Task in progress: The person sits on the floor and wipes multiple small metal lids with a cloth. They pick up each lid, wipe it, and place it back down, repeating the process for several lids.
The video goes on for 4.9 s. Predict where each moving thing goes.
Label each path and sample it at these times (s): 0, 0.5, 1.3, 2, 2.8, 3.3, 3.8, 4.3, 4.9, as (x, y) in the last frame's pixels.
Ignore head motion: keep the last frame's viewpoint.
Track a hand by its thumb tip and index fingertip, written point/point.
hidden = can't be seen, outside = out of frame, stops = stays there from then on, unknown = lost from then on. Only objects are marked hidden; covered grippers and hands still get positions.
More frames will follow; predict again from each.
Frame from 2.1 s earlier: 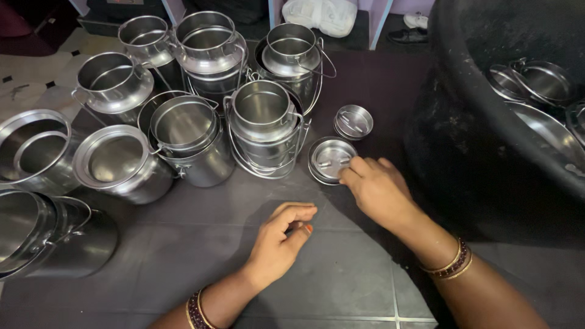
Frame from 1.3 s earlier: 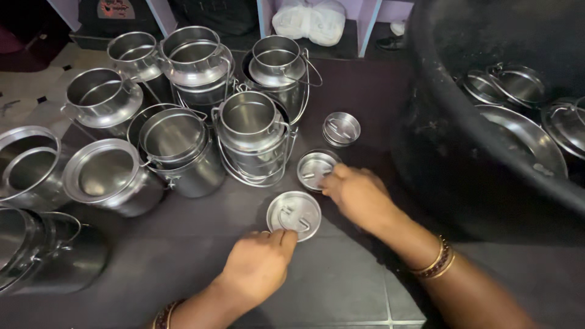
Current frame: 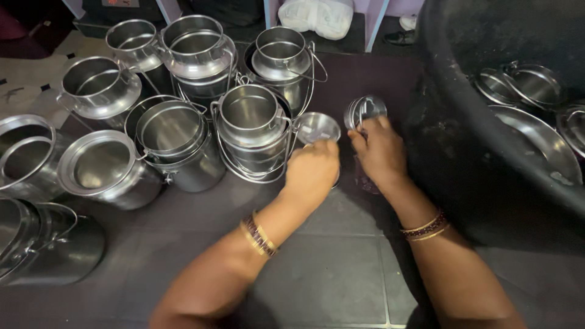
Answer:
smallest steel lid with handle: (366, 113) (349, 106) (367, 121) (335, 125) (331, 129) stops
purple patterned cloth: (367, 182) (367, 182) (367, 182) (367, 182) (367, 182) (367, 182) (387, 207) outside hidden
left hand: (327, 157)/(326, 153) (324, 175)/(326, 165) (345, 171)/(327, 144) (348, 185)/(326, 153) (346, 184)/(320, 141) (347, 185)/(318, 144) (377, 221)/(366, 197) (504, 236)/(540, 185) (521, 307)/(509, 258)
right hand: (351, 133)/(361, 131) (340, 131)/(347, 128) (353, 138)/(363, 133) (341, 148)/(340, 138) (358, 125)/(355, 119) (360, 133)/(356, 115) (382, 178)/(381, 166) (522, 315)/(541, 312) outside

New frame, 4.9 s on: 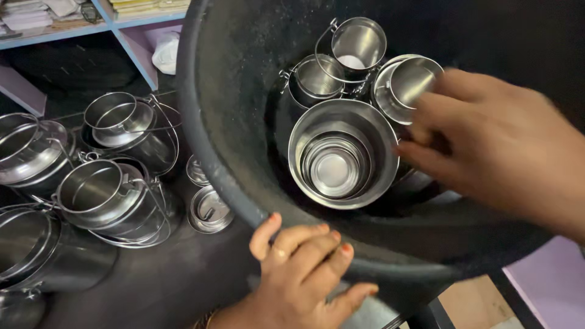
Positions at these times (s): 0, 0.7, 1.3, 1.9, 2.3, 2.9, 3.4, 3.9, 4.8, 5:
purple patterned cloth: hidden hidden hidden hidden (302, 257) (243, 226) (180, 290) (192, 238) (254, 293) (246, 278)
plain shallow steel lid: (335, 171) (335, 177) (340, 116) (267, 283) (247, 266) (222, 268) (208, 273) (192, 279) (211, 285) (213, 286)
left hand: (370, 291)/(343, 252) (349, 288)/(360, 292) (368, 269)/(334, 223) (273, 286)/(257, 245) (227, 326)/(227, 297) (245, 300)/(231, 299) (224, 303)/(227, 263) (195, 286)/(198, 271) (166, 268)/(186, 271) (164, 262)/(198, 264)
right hand: (409, 153)/(439, 140) (341, 162)/(333, 153) (379, 86)/(389, 68) (309, 251)/(315, 232) (255, 246)/(256, 233) (250, 230)/(242, 197) outside/(181, 314) (203, 289)/(199, 255) (221, 253)/(207, 244) (217, 310)/(225, 286)

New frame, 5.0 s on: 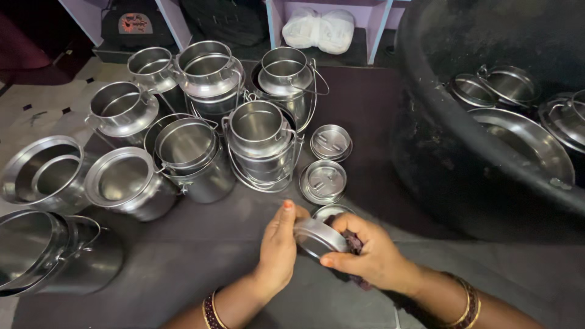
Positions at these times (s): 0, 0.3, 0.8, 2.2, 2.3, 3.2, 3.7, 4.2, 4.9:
purple patterned cloth: (352, 245) (327, 238) (335, 208) (311, 250) (306, 241) (328, 205) (318, 229) (321, 200) (351, 223)
plain shallow steel lid: (320, 239) (316, 232) (309, 230) (315, 240) (315, 240) (325, 234) (327, 237) (328, 240) (325, 233)
left hand: (288, 204)/(309, 217) (316, 228)/(316, 202) (317, 233)/(323, 205) (324, 264)/(331, 220) (311, 266)/(329, 219) (288, 217)/(323, 205) (290, 219)/(326, 219) (313, 230)/(334, 216) (325, 249)/(326, 222)
right hand: (323, 260)/(329, 244) (324, 272)/(320, 250) (329, 248)/(316, 220) (324, 261)/(316, 247) (322, 263)/(310, 249) (333, 231)/(327, 209) (315, 258)/(306, 236) (333, 232)/(327, 207) (339, 228)/(344, 201)

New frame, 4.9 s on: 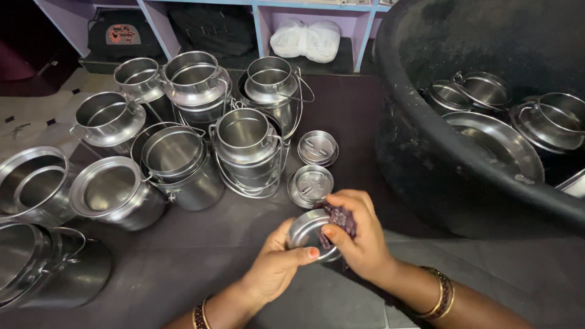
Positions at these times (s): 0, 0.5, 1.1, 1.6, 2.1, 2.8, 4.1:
purple patterned cloth: (337, 224) (325, 246) (297, 243) (336, 227) hidden hidden (328, 228)
plain shallow steel lid: (313, 235) (304, 230) (292, 232) (292, 224) (300, 230) (354, 178) (352, 178)
left hand: (312, 251)/(314, 225) (291, 218)/(297, 204) (292, 234)/(296, 202) (278, 216)/(286, 193) (284, 215)/(294, 203) (316, 274)/(317, 264) (318, 251)/(329, 230)
right hand: (326, 229)/(331, 202) (309, 263)/(315, 246) (294, 275)/(291, 234) (356, 219)/(356, 222) (324, 254)/(316, 231) (350, 197)/(360, 195) (329, 225)/(317, 204)

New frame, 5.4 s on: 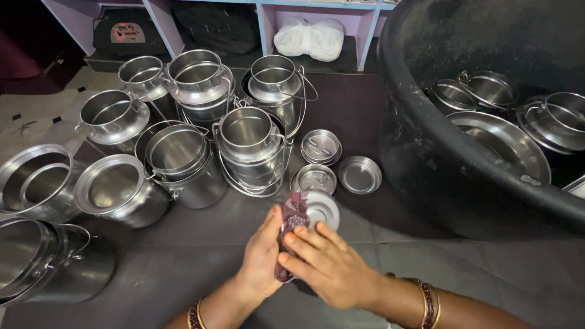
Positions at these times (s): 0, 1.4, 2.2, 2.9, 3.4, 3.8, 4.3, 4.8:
purple patterned cloth: (292, 228) (307, 271) (316, 246) hidden hidden hidden hidden hidden
plain shallow steel lid: (359, 175) (359, 175) (359, 175) (359, 175) (359, 175) (359, 175) (357, 166) (359, 217)
ringed steel lid: (314, 216) (288, 244) (288, 245) (360, 169) (365, 195) (356, 207) (352, 211) (352, 211)
ringed steel lid: (306, 229) (306, 229) (306, 229) (306, 229) (295, 240) (292, 236) (294, 225) (293, 219)
left hand: (275, 210)/(299, 208) (287, 234)/(312, 205) (280, 229)/(315, 200) (329, 266)/(323, 247) (321, 266)/(316, 260) (318, 258)/(313, 253) (319, 248)/(313, 244) (266, 206)/(276, 202)
right hand: (304, 271)/(285, 252) (301, 285)/(302, 235) (326, 257)/(330, 252) (353, 201)/(366, 203) (361, 225)/(367, 223) (351, 238)/(353, 231) (373, 196)/(363, 186) (361, 246)/(358, 242)

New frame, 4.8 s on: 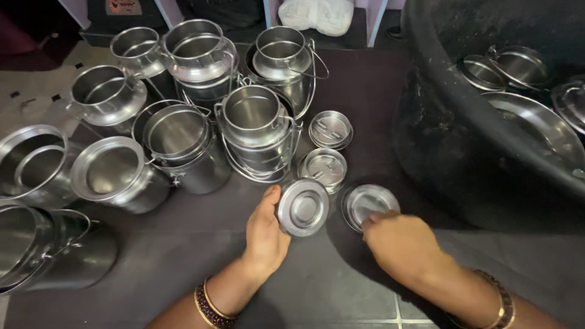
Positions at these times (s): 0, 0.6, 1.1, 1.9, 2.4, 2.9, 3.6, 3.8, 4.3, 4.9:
purple patterned cloth: hidden (325, 228) (307, 195) (339, 183) (330, 253) (328, 219) (301, 232) (321, 247) (327, 250) (318, 238)
plain shallow steel lid: (372, 207) (375, 189) stops
ringed steel lid: (303, 207) (320, 236) (318, 236) (307, 223) (310, 223) (304, 221) (317, 219) (318, 228) (317, 223) (321, 226)
left hand: (275, 193)/(285, 190) (304, 209)/(324, 208) (301, 206)/(325, 200) (282, 191)/(313, 198) (287, 201)/(312, 198) (293, 220)/(316, 177) (288, 200)/(333, 188) (301, 204)/(337, 191) (306, 212)/(325, 184) (304, 211)/(332, 197)
right hand: (373, 237)/(369, 232) (324, 248)/(321, 220) (312, 241)/(310, 205) (328, 243)/(322, 213) (320, 271)/(328, 250) (329, 238)/(326, 213) (316, 262)/(293, 245) (322, 254)/(304, 228) (323, 234)/(329, 216) (320, 272)/(300, 249)

